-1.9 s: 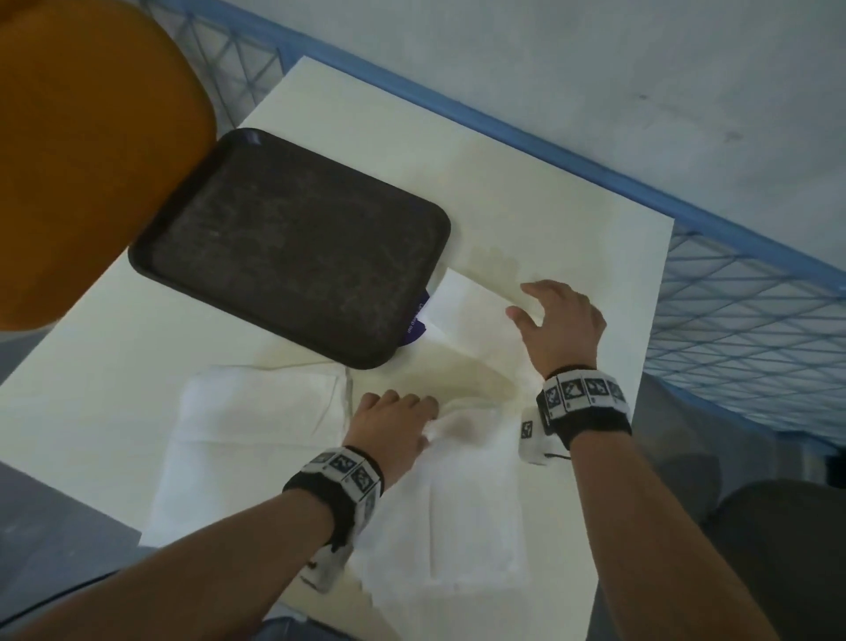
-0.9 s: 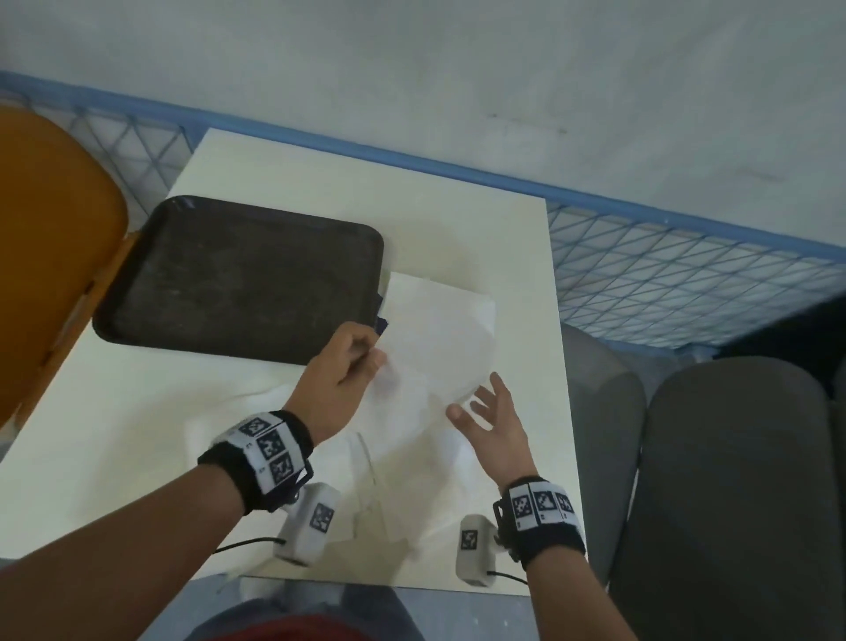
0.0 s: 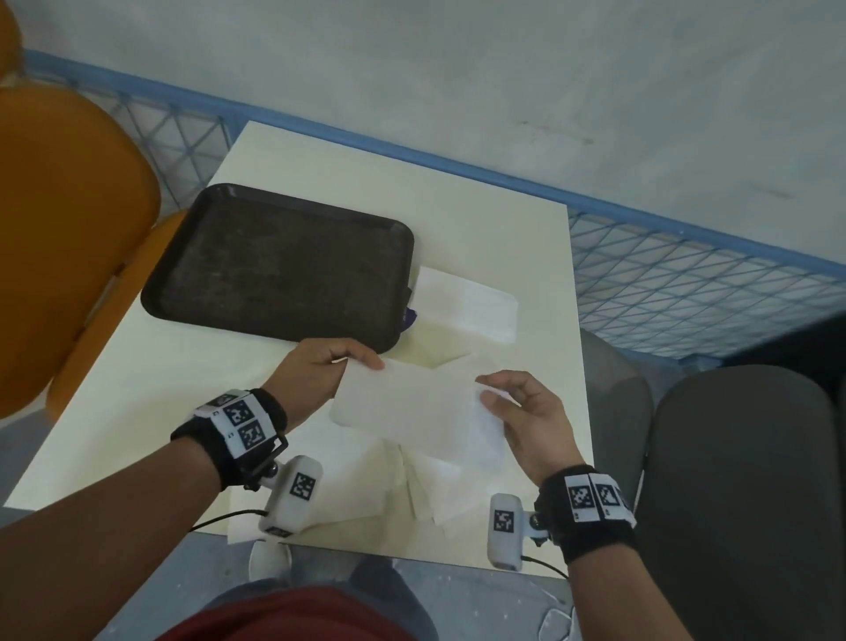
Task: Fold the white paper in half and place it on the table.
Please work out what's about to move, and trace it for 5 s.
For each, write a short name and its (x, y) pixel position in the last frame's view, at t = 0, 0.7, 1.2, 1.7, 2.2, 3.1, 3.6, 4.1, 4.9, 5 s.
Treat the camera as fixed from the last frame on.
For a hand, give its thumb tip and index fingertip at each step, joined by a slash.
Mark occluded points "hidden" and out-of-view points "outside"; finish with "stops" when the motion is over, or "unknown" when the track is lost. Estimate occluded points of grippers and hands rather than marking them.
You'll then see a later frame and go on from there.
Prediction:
white paper sheet: (423, 411) (439, 467) (457, 452) (505, 345) (459, 297) (467, 304) stops
white paper sheet: hidden hidden hidden (471, 444) (471, 444) (429, 370) (441, 406) (450, 455) (457, 446) (464, 438)
left hand: (360, 366)/(379, 370) (393, 451)/(418, 422) (428, 425)/(446, 412) (442, 383)/(431, 370) (438, 370)/(437, 365) (390, 345)/(399, 326) (374, 364)/(398, 364) (401, 431)/(425, 408) (441, 414)/(461, 394) (437, 396)/(452, 375)
right hand: (488, 397)/(488, 390) (413, 484)/(428, 439) (458, 449)/(471, 419) (517, 323)/(513, 323) (473, 287)/(475, 276) (480, 367)/(478, 352) (509, 412)/(517, 407) (500, 441)/(499, 427) (473, 430)/(470, 413) (485, 411)/(478, 406)

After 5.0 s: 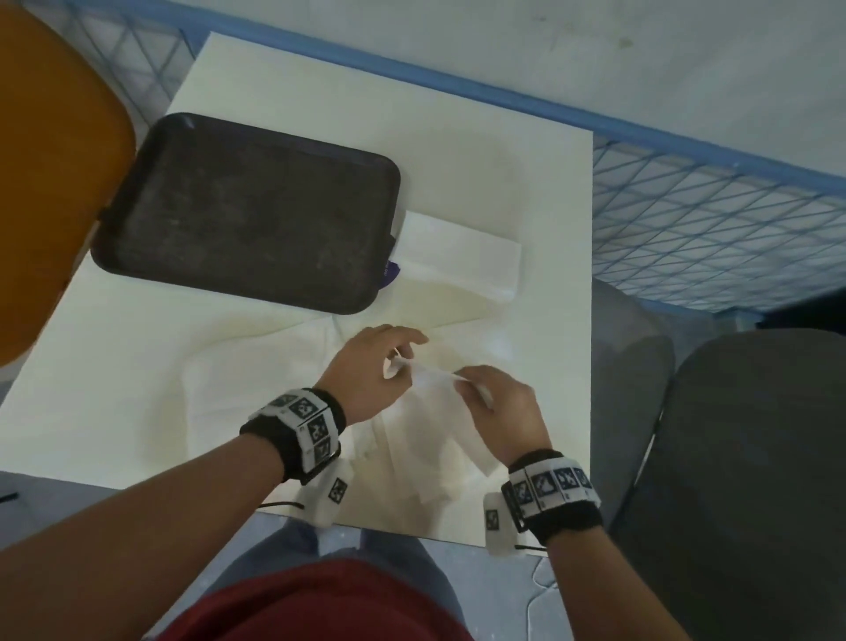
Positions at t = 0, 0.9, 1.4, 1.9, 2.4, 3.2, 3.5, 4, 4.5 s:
white paper sheet: (440, 410) (444, 254) (459, 254) (459, 254) (459, 254) (459, 254) (459, 254) (459, 254) hidden
white paper sheet: hidden (458, 404) (416, 332) (412, 357) (400, 373) (434, 427) (445, 428) (489, 325) (450, 251)
left hand: (407, 365)/(424, 342) (411, 349)/(406, 349) (362, 291)/(374, 281) (361, 332)/(373, 317) (344, 338)/(360, 346) (394, 421)/(421, 391) (401, 401)/(413, 385) (432, 338)/(414, 318) (431, 347)/(422, 336)
right hand: (463, 382)/(457, 375) (459, 225)/(461, 213) (497, 313)/(475, 310) (484, 350)/(511, 306) (495, 361)/(499, 329) (412, 450)/(427, 401) (473, 427)/(495, 393) (508, 305)/(504, 301) (460, 222)/(459, 219)

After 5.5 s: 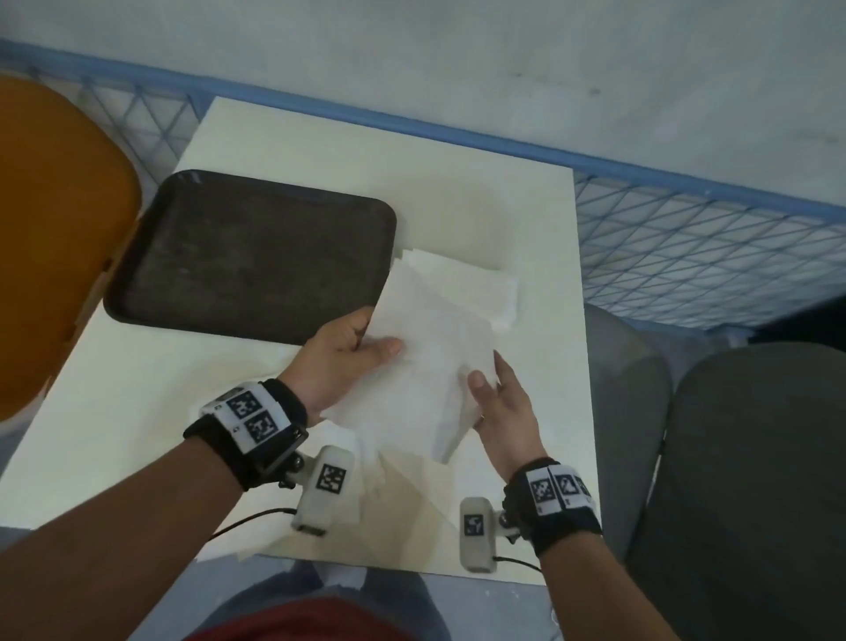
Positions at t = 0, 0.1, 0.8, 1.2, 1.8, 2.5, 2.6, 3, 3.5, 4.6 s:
white paper sheet: (416, 363) (417, 365) (421, 384) (445, 435) (438, 459) (478, 379) (483, 354) (442, 293) hidden (457, 283)
white paper sheet: hidden hidden hidden hidden hidden (459, 446) (459, 446) (459, 446) (446, 332) (424, 416)
left hand: (398, 346)/(406, 330) (378, 343)/(389, 332) (351, 353)/(358, 361) (348, 391)/(376, 395) (389, 442)/(423, 413) (429, 391)/(412, 383) (433, 398)/(415, 387) (417, 379)/(411, 380) (405, 332)/(412, 318) (355, 360)/(379, 359)
right hand: (465, 373)/(484, 348) (452, 381)/(485, 340) (573, 352)/(519, 380) (496, 428)/(506, 401) (444, 477)/(466, 429) (503, 354)/(498, 350) (504, 328)/(500, 324) (463, 259)/(460, 259) (507, 315)/(498, 315) (502, 395)/(515, 378)

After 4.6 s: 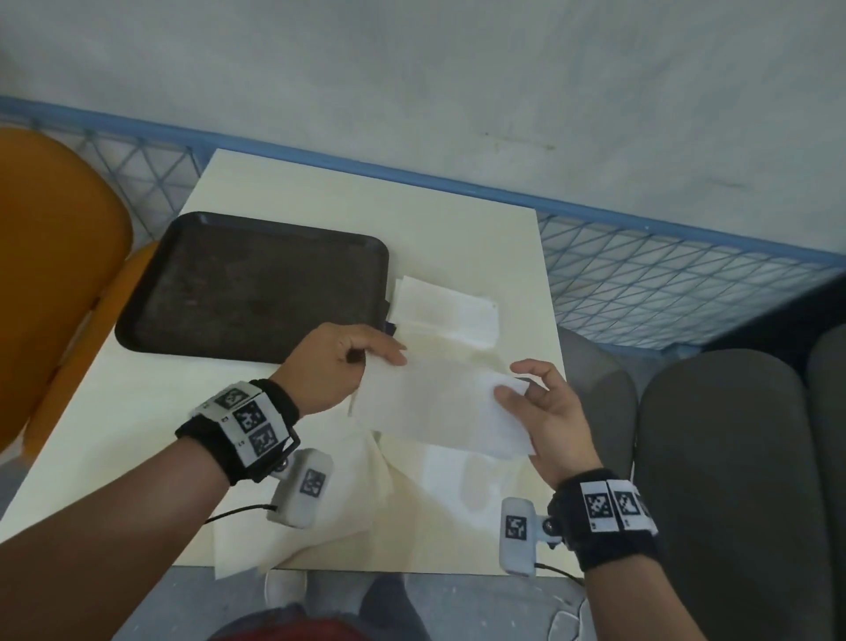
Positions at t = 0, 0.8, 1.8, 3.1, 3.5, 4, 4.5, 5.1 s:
white paper sheet: (443, 406) (436, 447) (466, 348) (445, 306) stops
white paper sheet: hidden hidden (467, 454) (448, 378) (438, 366) (431, 404) (438, 425) (451, 430)
left hand: (377, 365)/(400, 361) (411, 444)/(415, 406) (432, 407)/(416, 391) (431, 348)/(422, 348) (403, 372)/(404, 351) (371, 371)/(398, 370) (413, 431)/(430, 391) (423, 395)/(426, 391)
right hand: (503, 390)/(512, 376) (434, 454)/(445, 418) (477, 321)/(472, 321) (491, 388)/(511, 368) (480, 374)/(479, 369) (490, 395)/(497, 391) (459, 423)/(457, 392) (468, 418)/(482, 393)

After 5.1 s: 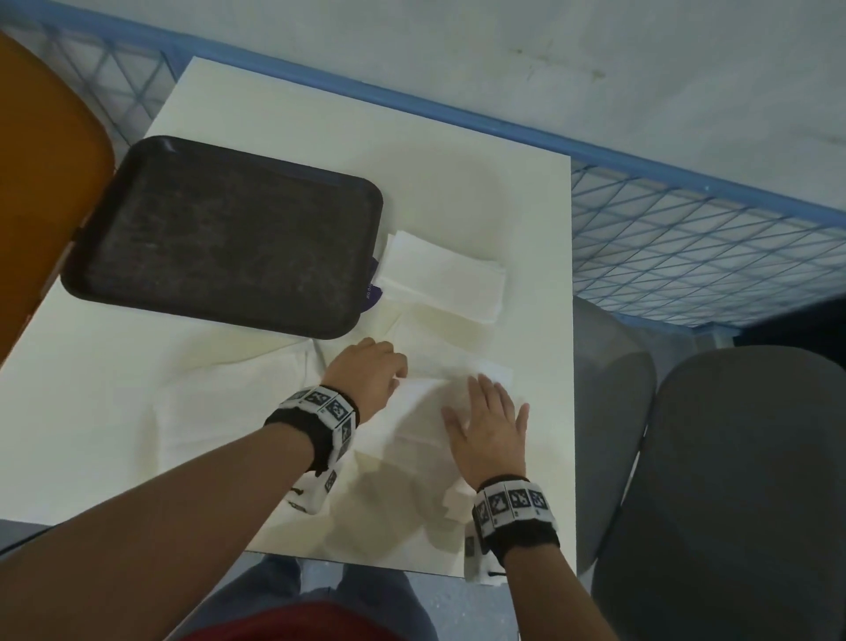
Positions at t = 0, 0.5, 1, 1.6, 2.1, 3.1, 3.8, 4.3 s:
white paper sheet: (430, 416) (450, 316) (426, 273) (441, 275) stops
white paper sheet: hidden (435, 427) (435, 427) (413, 420) (418, 419) (437, 394) (418, 421) (427, 427)
left hand: (399, 376)/(405, 370) (407, 368)/(386, 357) (390, 363)/(381, 365) (392, 351)/(397, 338) (393, 356)/(379, 373) (389, 384)/(394, 362) (350, 383)/(373, 390) (370, 395)/(394, 376)
right hand: (448, 406)/(470, 377) (476, 293)/(470, 289) (449, 252)/(449, 237) (447, 364)/(450, 351) (453, 372)/(455, 348) (501, 387)/(497, 384) (474, 419)/(474, 393) (480, 411)/(482, 387)

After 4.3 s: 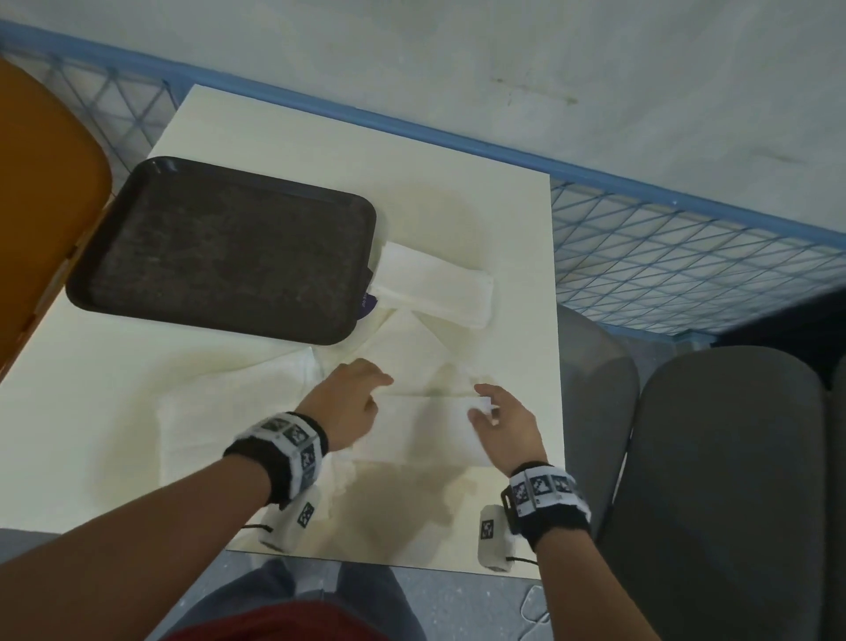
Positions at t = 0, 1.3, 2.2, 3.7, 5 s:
white paper sheet: (423, 428) (443, 288) (437, 282) stops
white paper sheet: (410, 359) (410, 359) (370, 342) (416, 437) (442, 286)
stack of unfolded white paper: (225, 416) (225, 416) (225, 416) (225, 416) (363, 424)
left hand: (369, 396)/(392, 378) (394, 373)/(364, 349) (379, 323)/(382, 319) (383, 438)/(398, 401) (364, 406)/(350, 362)
right hand: (474, 410)/(474, 388) (463, 265)/(461, 265) (444, 333)/(439, 323) (399, 446)/(409, 404) (464, 267)/(461, 267)

